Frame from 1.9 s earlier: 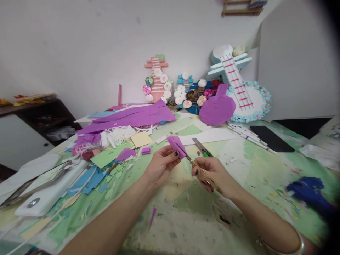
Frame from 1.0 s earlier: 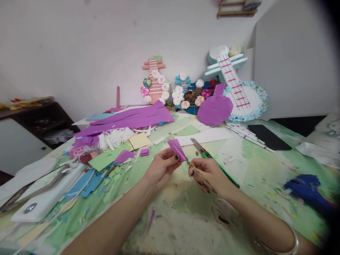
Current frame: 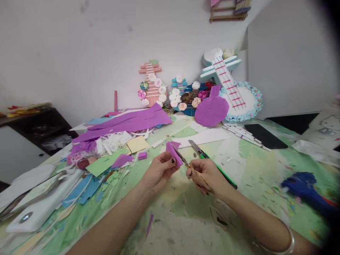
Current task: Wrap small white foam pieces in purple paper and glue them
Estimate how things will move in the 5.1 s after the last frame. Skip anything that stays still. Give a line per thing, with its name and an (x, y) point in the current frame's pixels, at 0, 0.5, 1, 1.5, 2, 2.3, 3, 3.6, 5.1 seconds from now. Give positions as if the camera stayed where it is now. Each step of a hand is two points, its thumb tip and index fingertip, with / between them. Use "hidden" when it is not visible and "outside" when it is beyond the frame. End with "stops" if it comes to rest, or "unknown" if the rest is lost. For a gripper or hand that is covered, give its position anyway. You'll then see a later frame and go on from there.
gold-handled scissors: (191, 169) (198, 154) (199, 153) (216, 144) (203, 151) (201, 155) (195, 164) stops
purple paper-wrapped foam piece: (174, 154) (180, 160) (184, 169) (181, 166) (173, 156) (172, 149) (176, 151) (175, 149) (176, 152)
purple paper offcut: (176, 145) (172, 152) (186, 161) (201, 158) (187, 166) stops
left hand: (179, 160)/(176, 155) (182, 168)/(183, 161) (187, 178)/(189, 172) (179, 168)/(185, 169) (175, 157)/(174, 162) (170, 148)/(170, 153) (174, 152)/(175, 154) stops
right hand: (181, 172)/(193, 178) (191, 153)/(196, 166) (189, 166)/(196, 162) (204, 152)/(208, 151) (194, 155)/(200, 159) unknown

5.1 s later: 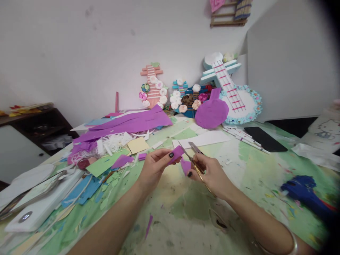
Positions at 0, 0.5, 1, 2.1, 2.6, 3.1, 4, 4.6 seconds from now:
gold-handled scissors: (194, 164) (191, 168) (191, 168) (192, 168) (193, 167) (202, 159) (194, 164) (193, 164)
purple paper-wrapped foam piece: (176, 154) (173, 163) (173, 162) (172, 162) (173, 161) (170, 156) (172, 153) (175, 154)
left hand: (175, 155)/(176, 154) (179, 159)/(181, 160) (178, 159)/(181, 161) (178, 159)/(180, 162) (179, 159)/(181, 162) (175, 155)/(178, 152) (173, 156)/(168, 149) (177, 159)/(174, 151)
right hand: (182, 172)/(199, 171) (180, 175)/(196, 173) (181, 175)/(197, 174) (181, 173)/(202, 178) (182, 173)/(205, 176) (190, 157)/(207, 167) (182, 168)/(201, 174) (180, 168)/(201, 175)

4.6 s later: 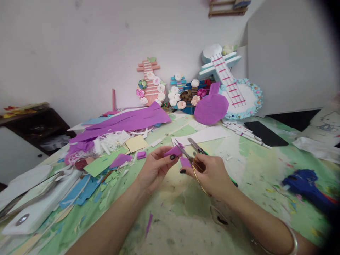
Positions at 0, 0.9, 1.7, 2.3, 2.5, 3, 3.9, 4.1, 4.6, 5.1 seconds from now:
left hand: (176, 157)/(173, 149) (174, 155)/(171, 147) (174, 153)/(171, 151) (175, 154)/(170, 152) (175, 154)/(170, 153) (176, 156)/(170, 155) (175, 157)/(171, 159) stops
right hand: (179, 166)/(201, 172) (185, 159)/(206, 171) (183, 163)/(202, 166) (186, 162)/(204, 164) (188, 160)/(206, 164) (185, 162)/(204, 166) (183, 165)/(202, 168) (184, 164)/(203, 168) (182, 164)/(202, 170) (179, 166)/(202, 174)

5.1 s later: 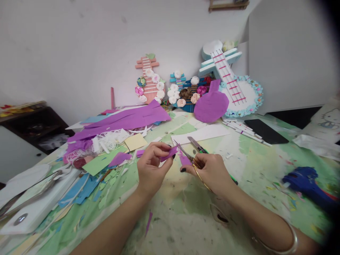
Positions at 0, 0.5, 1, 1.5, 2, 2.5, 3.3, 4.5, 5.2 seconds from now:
gold-handled scissors: (193, 161) (203, 150) (222, 140) (215, 141) (222, 149) (195, 166) (193, 165) stops
purple paper-wrapped foam piece: (168, 154) (169, 153) (179, 155) (175, 158) (174, 154) (155, 144) (156, 148) (159, 149) (161, 147)
left hand: (172, 156)/(168, 159) (172, 156)/(170, 157) (178, 162)/(182, 169) (180, 160)/(179, 159) (178, 159)/(175, 152) (160, 147)/(157, 143) (161, 150)/(158, 146) (162, 150)/(161, 147) (165, 149)/(165, 136)
right hand: (179, 164)/(202, 172) (192, 149)/(209, 161) (227, 147)/(227, 149) (209, 150)/(213, 153) (227, 154)/(228, 155) (190, 179)/(202, 167) (184, 182)/(204, 168) (182, 178)/(207, 168) (184, 176)/(206, 166)

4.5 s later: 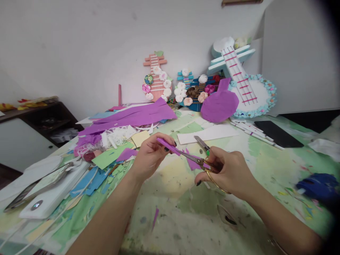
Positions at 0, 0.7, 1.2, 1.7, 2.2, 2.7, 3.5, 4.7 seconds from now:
left hand: (172, 148)/(170, 145) (175, 147)/(174, 134) (174, 148)/(171, 138) (177, 151)/(172, 141) (178, 150)/(172, 141) (177, 150)/(171, 140) (178, 150)/(172, 142) (180, 154)/(175, 144)
right hand: (192, 176)/(217, 169) (194, 174)/(215, 167) (191, 175)/(211, 164) (192, 174)/(211, 164) (193, 175)/(207, 159) (195, 168)/(214, 164) (194, 171)/(214, 163) (190, 178)/(209, 166)

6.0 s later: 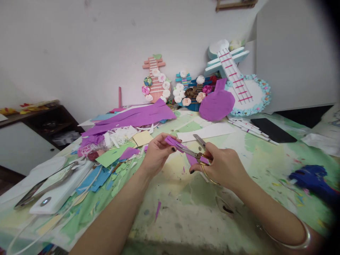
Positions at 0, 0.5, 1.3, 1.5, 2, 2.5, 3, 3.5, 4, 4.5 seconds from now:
gold-handled scissors: (199, 157) (199, 157) (199, 157) (199, 157) (199, 157) (216, 141) (230, 146) stops
purple paper-wrapped foam piece: (174, 144) (174, 143) (175, 144) (175, 144) (176, 144) (178, 144) (186, 150) (191, 153) stops
left hand: (180, 148)/(175, 140) (179, 147)/(174, 139) (181, 150)/(176, 141) (180, 150)/(176, 141) (181, 149)/(176, 140) (182, 149)/(178, 141) (190, 156)/(191, 148) (195, 158)/(193, 155) (192, 157)/(186, 155) (192, 157)/(188, 153)
right hand: (188, 167)/(207, 159) (188, 166)/(207, 159) (188, 169)/(208, 160) (188, 169)/(208, 159) (188, 167)/(208, 159) (210, 145)/(222, 147) (207, 148)/(203, 145) (194, 157)/(194, 155) stops

